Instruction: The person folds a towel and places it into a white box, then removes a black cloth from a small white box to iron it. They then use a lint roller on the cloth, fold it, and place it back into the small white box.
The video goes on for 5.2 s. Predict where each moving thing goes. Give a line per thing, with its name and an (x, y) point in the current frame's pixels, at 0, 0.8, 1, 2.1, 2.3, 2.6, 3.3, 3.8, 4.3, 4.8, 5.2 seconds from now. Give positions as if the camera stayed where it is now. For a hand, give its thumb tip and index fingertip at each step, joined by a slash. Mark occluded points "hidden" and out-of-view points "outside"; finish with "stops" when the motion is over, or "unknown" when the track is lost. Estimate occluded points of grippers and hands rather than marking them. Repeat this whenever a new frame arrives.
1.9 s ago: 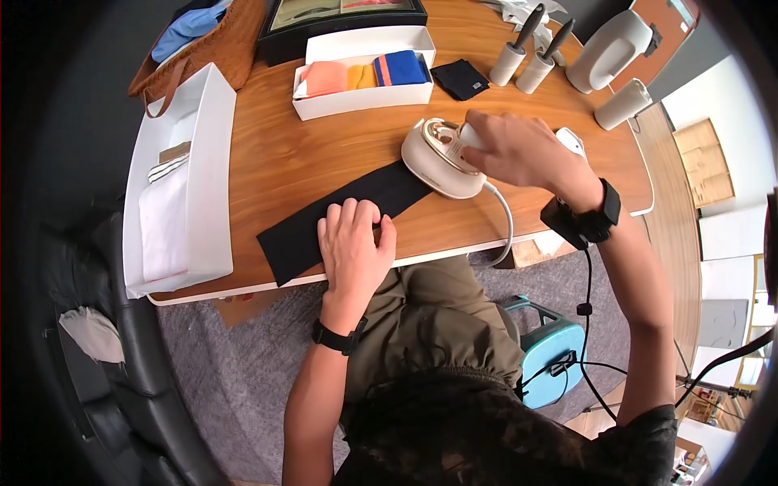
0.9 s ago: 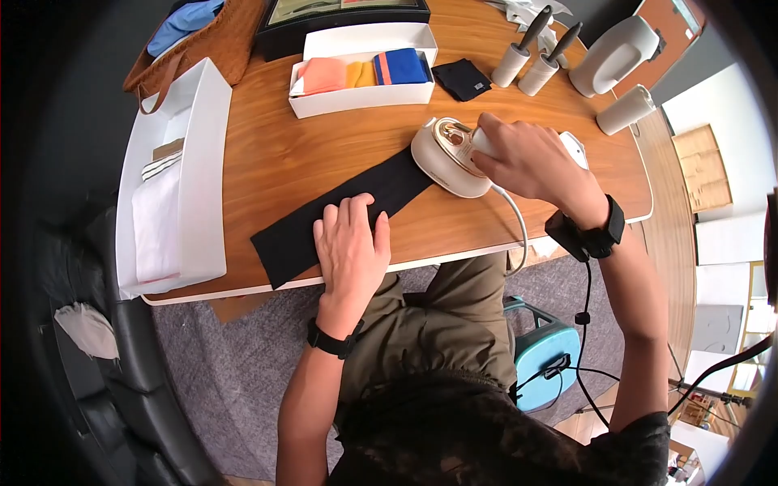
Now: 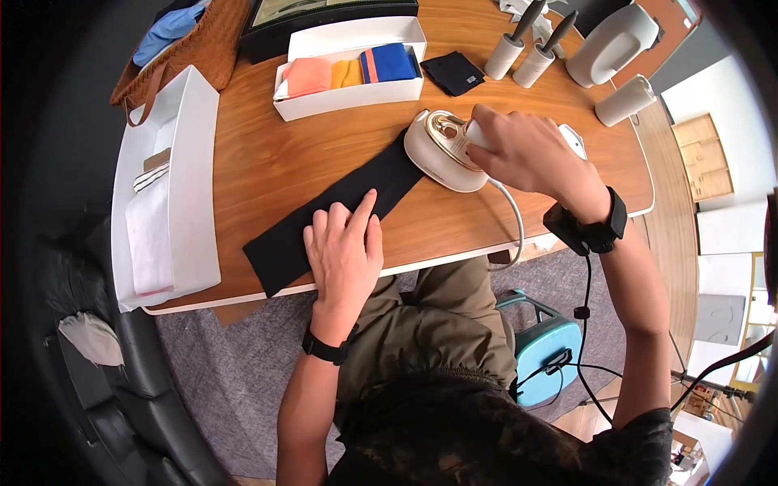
small cream handheld iron: (447, 151) (421, 159) (416, 156) (438, 141) (437, 147) (437, 146) (446, 137) (452, 136) (489, 149) (476, 146) (449, 142)
long black cloth: (354, 193) (351, 194) (349, 196) (349, 191) (347, 192) (348, 191) (350, 191) (351, 191) (353, 194) (355, 205) (353, 221)
left hand: (373, 219)/(373, 193) (375, 220)/(373, 196) (374, 221)/(373, 195) (372, 220)/(374, 196) (371, 221)/(373, 196) (372, 221)/(374, 198) (372, 221)/(374, 197) (373, 220)/(375, 196) (369, 225)/(370, 201) (428, 237)/(419, 194) (431, 246)/(423, 202)
right hand: (476, 144)/(494, 131) (447, 159)/(468, 138) (441, 154)/(460, 134) (462, 137)/(483, 119) (462, 141)/(482, 123) (461, 139)/(481, 122) (470, 132)/(488, 115) (476, 132)/(494, 114) (515, 147)/(530, 131) (505, 151)/(524, 131) (477, 138)/(497, 125)

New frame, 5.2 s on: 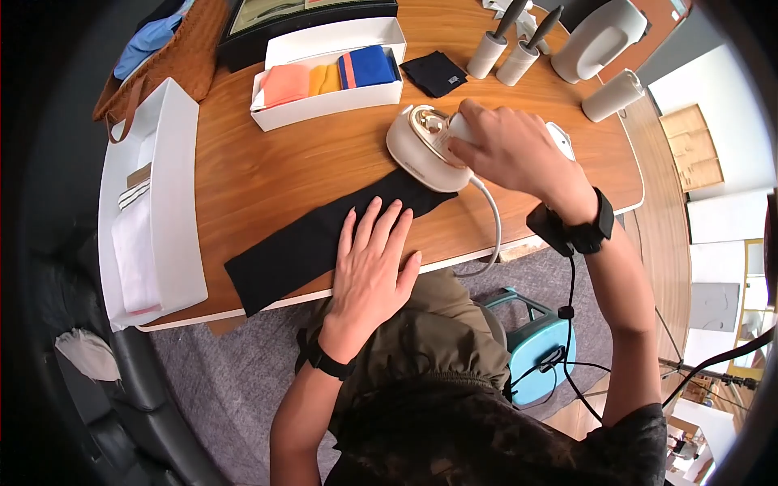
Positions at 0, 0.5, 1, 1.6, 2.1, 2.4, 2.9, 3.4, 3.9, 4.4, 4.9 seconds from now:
small cream handheld iron: (430, 147) (447, 158) (441, 174) (430, 192) (348, 207) (378, 197) (320, 209) (402, 191) (439, 183) (358, 216) (341, 189)
long black cloth: (336, 232) (335, 233) (334, 238) (357, 224) (332, 247) (338, 232) (324, 253) (346, 230) (381, 219) (333, 262) (353, 244)
left hand: (415, 254)/(406, 209) (415, 254)/(408, 214) (415, 258)/(412, 220) (367, 267)/(363, 239) (295, 258)/(292, 246) (286, 259)/(284, 246) (288, 262)/(285, 246) (290, 261)/(288, 245) (326, 251)/(325, 233) (310, 253)/(308, 243) (307, 253)/(302, 249)
right hand: (459, 142)/(480, 128) (477, 154)/(498, 141) (470, 178)/(497, 161) (464, 204)/(489, 182) (378, 210)/(391, 180) (410, 200)/(430, 176) (349, 212)/(362, 180) (439, 196)/(456, 171) (476, 193)/(492, 172) (391, 229)/(408, 199) (366, 198)/(387, 171)

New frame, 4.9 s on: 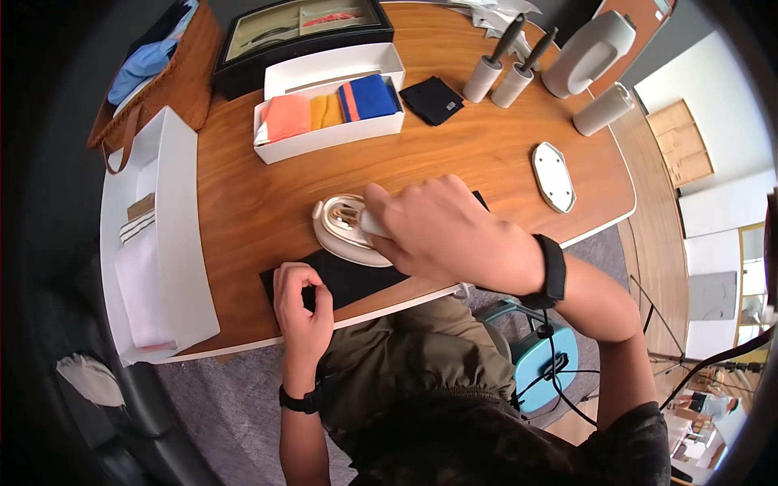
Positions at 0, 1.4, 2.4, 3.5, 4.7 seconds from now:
small cream handheld iron: (355, 227) (363, 247) (406, 244) (440, 221) (456, 213)
long black cloth: (365, 276) (349, 292) (360, 272) (398, 254) (398, 253)
left hand: (320, 286)/(316, 283) (316, 288)/(312, 265) (338, 279)/(332, 255) (350, 280)/(342, 250) (347, 281)/(342, 253)
right hand: (379, 235)/(398, 209) (404, 257)/(410, 229) (446, 253)/(458, 228) (475, 233)/(491, 212) (487, 219)/(506, 201)

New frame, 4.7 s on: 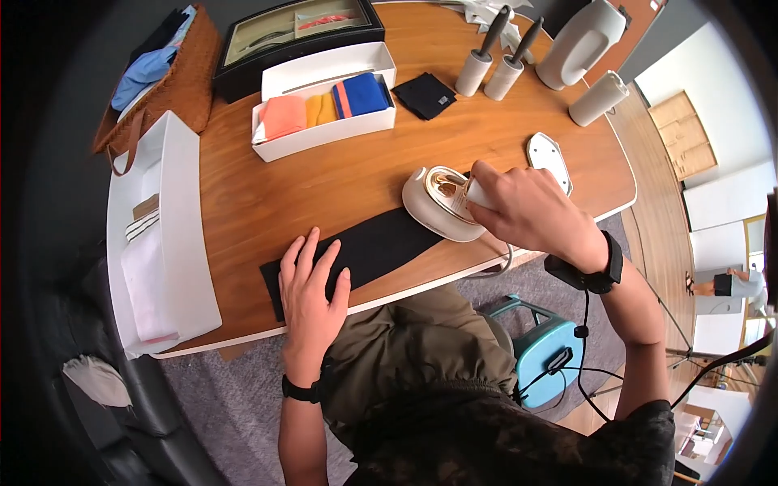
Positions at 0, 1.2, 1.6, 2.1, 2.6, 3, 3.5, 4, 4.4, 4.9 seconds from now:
small cream handheld iron: (446, 202) (257, 280) (254, 271) (259, 274) (277, 275) (282, 259) (289, 253) (295, 254) (299, 254) (304, 255)
long black cloth: (387, 241) (265, 313) (265, 313) (265, 313) (265, 313) (265, 313) (287, 297) stops
left hand: (343, 272)/(337, 244) (252, 306)/(239, 291) (255, 305)/(241, 296) (258, 304)/(245, 294) (266, 304)/(249, 282) (274, 304)/(257, 278) (278, 304)/(270, 282) unknown
right hand: (477, 207)/(495, 188) (283, 279)/(286, 253) (279, 269)/(283, 244) (292, 276)/(294, 251) (315, 278)/(315, 253) (322, 263)/(322, 239) (329, 255)/(326, 228) (335, 254)/(332, 227) (337, 251)/(338, 226) (344, 254)/(340, 225)

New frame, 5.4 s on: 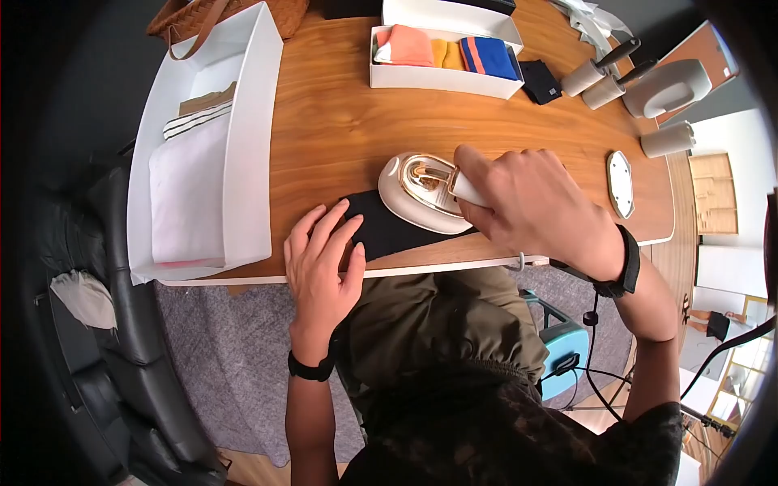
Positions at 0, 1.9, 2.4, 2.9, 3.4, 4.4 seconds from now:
small cream handheld iron: (427, 191) (453, 203) (463, 201) (466, 204) (458, 203) (477, 189)
right hand: (474, 202)/(489, 176) (495, 211)/(509, 185) (505, 211)/(518, 187) (512, 214)/(518, 184) (501, 213)/(514, 187) (516, 200)/(530, 178)

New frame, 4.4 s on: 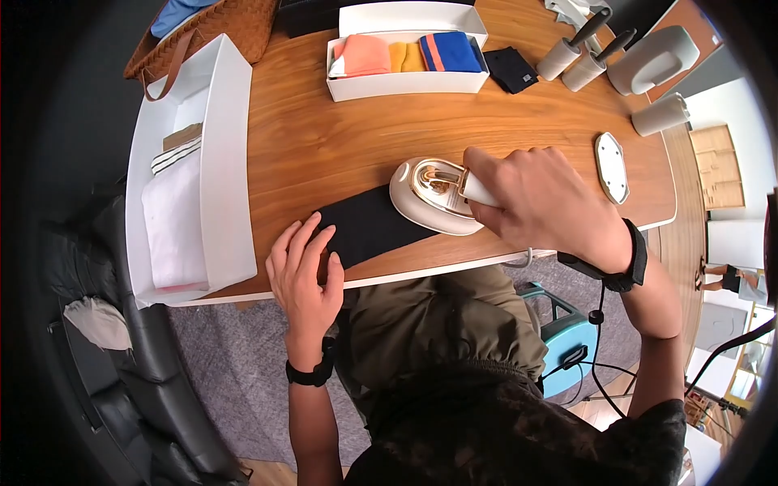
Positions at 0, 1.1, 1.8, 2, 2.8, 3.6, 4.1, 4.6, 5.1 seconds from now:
small cream handheld iron: (439, 193) (463, 161) (468, 178) (469, 174) (469, 175) (473, 168) (476, 168) (481, 173) (484, 174)
right hand: (480, 200)/(495, 175) (499, 171)/(515, 151) (505, 187)/(520, 163) (507, 184)/(522, 162) (506, 185)/(521, 162) (510, 177)/(526, 157) (511, 175)/(528, 156) (517, 180)/(534, 159) (519, 182)/(534, 162)

